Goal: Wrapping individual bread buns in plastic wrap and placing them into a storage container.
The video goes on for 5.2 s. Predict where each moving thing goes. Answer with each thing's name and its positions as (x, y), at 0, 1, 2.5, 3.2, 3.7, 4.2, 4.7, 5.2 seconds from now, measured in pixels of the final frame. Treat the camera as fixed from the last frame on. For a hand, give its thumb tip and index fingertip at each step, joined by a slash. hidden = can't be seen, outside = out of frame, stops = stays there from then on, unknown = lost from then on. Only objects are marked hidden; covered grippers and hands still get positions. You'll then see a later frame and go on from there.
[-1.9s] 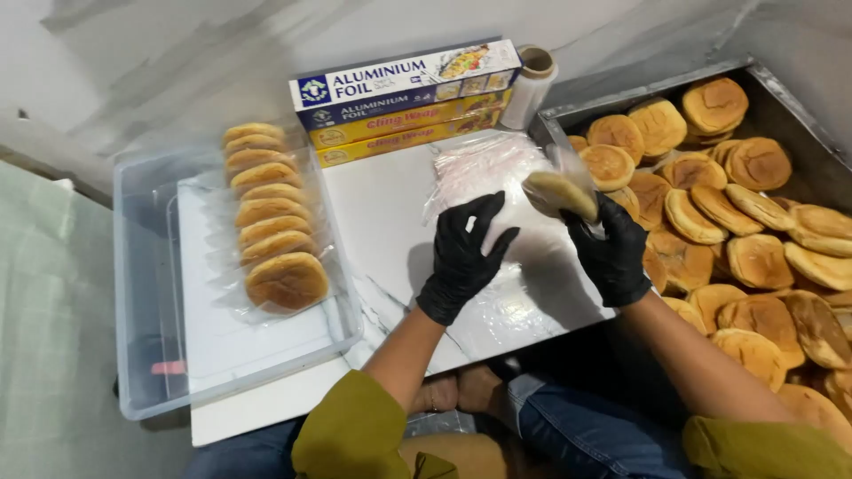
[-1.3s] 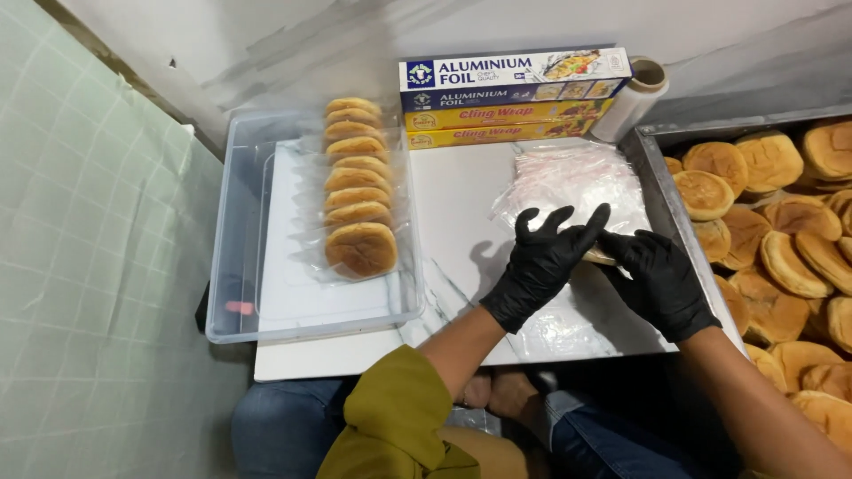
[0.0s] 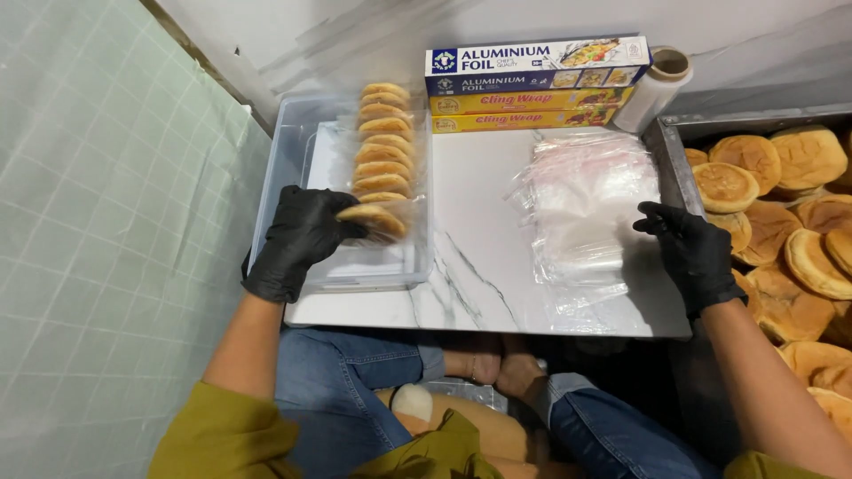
bread bun in a clear bag: (373, 221) (386, 237) stops
clear plastic bag: hidden (589, 217) (600, 214) (593, 243) (598, 261) (608, 239) (607, 233) (599, 220)
left hand: (373, 234)/(361, 215) (379, 242)/(367, 206) (578, 185)/(576, 159) (585, 211)/(580, 168) (590, 215)/(588, 208) (574, 194)/(563, 198) (583, 194)/(607, 190) (567, 182)/(579, 161)
right hand: (657, 221)/(646, 204) (642, 223)/(632, 216) (642, 212)/(673, 171) (627, 228)/(639, 184) (644, 208)/(644, 207) (678, 195)/(686, 182) (620, 216)/(623, 199) (629, 220)/(630, 194)

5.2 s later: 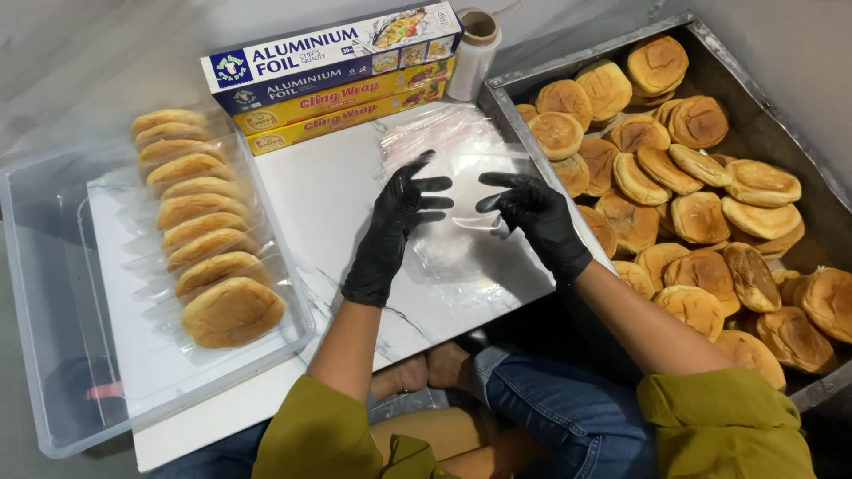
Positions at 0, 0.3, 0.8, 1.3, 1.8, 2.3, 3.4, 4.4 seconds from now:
clear plastic bag: (469, 210) (473, 230) (494, 225) (489, 222) (506, 198) (507, 201) (495, 210) (481, 234)
left hand: (423, 184)/(428, 153) (461, 214)/(461, 188) (461, 225)/(466, 198) (464, 214)/(461, 193) (461, 230)/(474, 225) (455, 260)/(469, 273) (450, 204)/(472, 197) (415, 186)/(434, 170)
right hand: (496, 202)/(487, 175) (485, 211)/(491, 165) (536, 162)/(544, 138) (559, 158)/(537, 136) (551, 152)/(558, 163) (558, 148)/(561, 159) (541, 162)/(540, 168) (469, 216)/(471, 201)

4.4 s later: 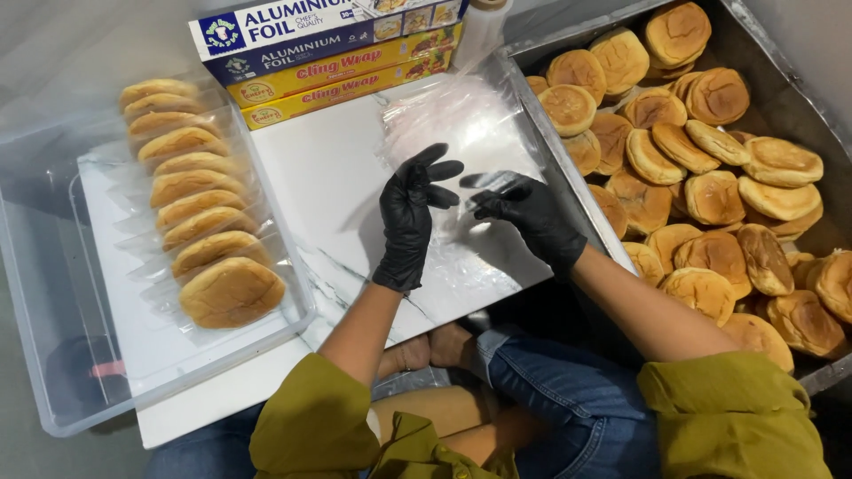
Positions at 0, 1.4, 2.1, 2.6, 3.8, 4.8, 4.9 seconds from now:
clear plastic bag: (486, 216) (498, 166) (488, 205) (492, 236) (495, 218) (489, 224) (491, 225)
round golden bread bun: (718, 142) (718, 142) (718, 142) (718, 142) (718, 142) (733, 135) (741, 134)
left hand: (418, 164)/(438, 147) (447, 193)/(443, 164) (456, 182)/(451, 155) (468, 190)/(464, 190) (461, 187)/(458, 196) (462, 194)/(457, 197) (463, 194)/(458, 198)
right hand: (474, 197)/(476, 181) (539, 136)/(540, 144) (484, 187)/(489, 167) (512, 172)/(515, 165) (586, 120)/(580, 109) (750, 147)/(764, 140) (762, 136)/(771, 138)

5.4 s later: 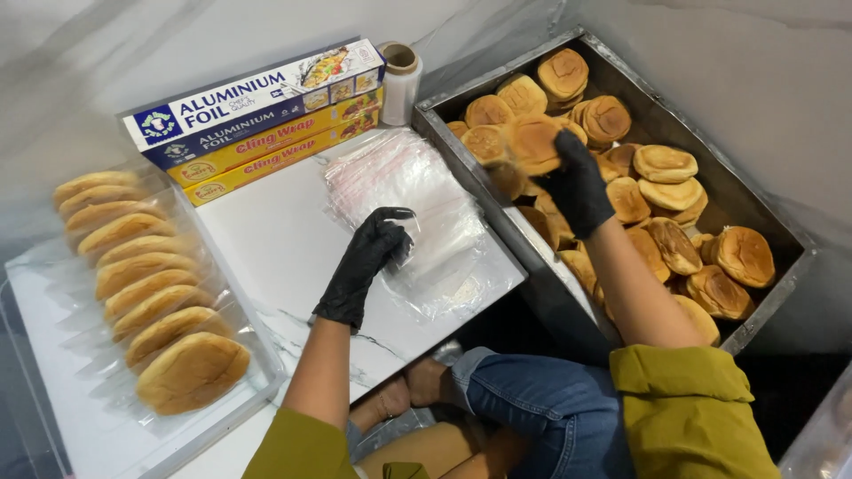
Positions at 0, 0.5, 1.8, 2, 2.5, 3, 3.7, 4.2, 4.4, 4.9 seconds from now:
clear plastic bag: (439, 259) (434, 270) (422, 291) (421, 293) (424, 293) (427, 293) (427, 282) (426, 298) (430, 300) (430, 307)
round golden bread bun: (537, 145) (439, 212) (421, 236) (423, 237) (418, 233) (420, 231) (440, 204) (405, 230) (414, 234) (416, 243)
left hand: (402, 230)/(408, 215) (393, 220)/(406, 209) (419, 234)/(399, 246) (407, 227)/(400, 242) (400, 227)/(396, 244) (399, 228)/(399, 233) (396, 228)/(404, 240) (400, 222)/(407, 228) (399, 230)/(405, 235) (413, 232)/(415, 245)
right hand: (556, 132)/(556, 129) (435, 226)/(439, 180) (420, 258)/(425, 205) (429, 250)/(434, 201) (419, 248)/(417, 206) (430, 213)/(418, 200) (466, 203)/(462, 182) (445, 255)/(404, 218) (442, 232)/(429, 196) (425, 228)/(418, 195)

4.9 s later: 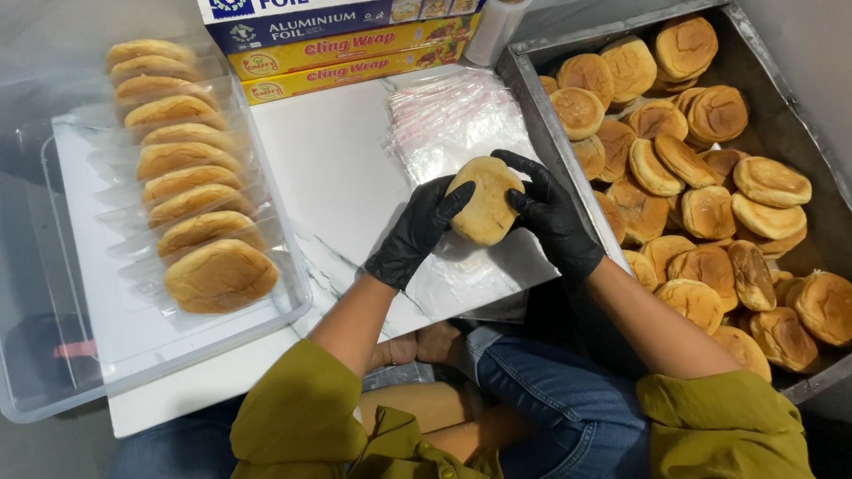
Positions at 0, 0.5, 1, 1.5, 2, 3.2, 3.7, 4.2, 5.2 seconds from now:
round golden bread bun: (485, 201) (494, 183) (492, 183) (489, 183) (489, 183) (495, 191) (496, 193) (491, 196) (522, 173)
left hand: (483, 187)/(478, 202) (508, 227)/(481, 210) (492, 196)/(471, 210) (486, 189)/(469, 212) (482, 190)/(463, 207) (489, 200)/(465, 216) (479, 207)/(468, 210) (461, 186)/(466, 198) (490, 202)/(488, 187)
right hand: (502, 187)/(501, 147) (515, 178)/(515, 147) (512, 184)/(517, 142) (490, 212)/(516, 138) (497, 212)/(521, 137) (505, 193)/(522, 148) (516, 186)/(523, 154) (513, 193)/(518, 149) (507, 185)/(540, 144)

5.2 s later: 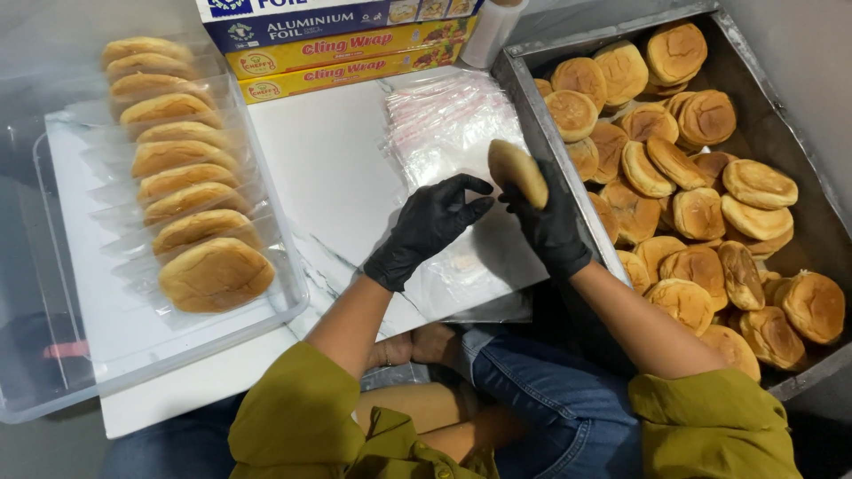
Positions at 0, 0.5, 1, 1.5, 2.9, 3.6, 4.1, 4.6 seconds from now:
clear plastic bag: (482, 266) (473, 266) (496, 272) (489, 253) (486, 247) (487, 247) (482, 250) (479, 250)
round golden bread bun: (518, 174) (537, 160) (522, 168) (504, 177) (513, 166) (503, 205) (496, 216) (488, 229)
left hand: (487, 202)/(485, 187) (472, 210)/(470, 179) (479, 219)/(489, 208) (478, 193)/(473, 189) (468, 178)/(461, 194) (469, 179)/(467, 195) (471, 177)/(458, 182) (469, 173)/(458, 185)
right hand: (503, 186)/(536, 145) (535, 154)/(549, 129) (535, 163)/(548, 147) (511, 190)/(515, 163) (513, 195)/(530, 149) (501, 197)/(509, 166) (500, 198)/(491, 166) (485, 224)/(482, 189)

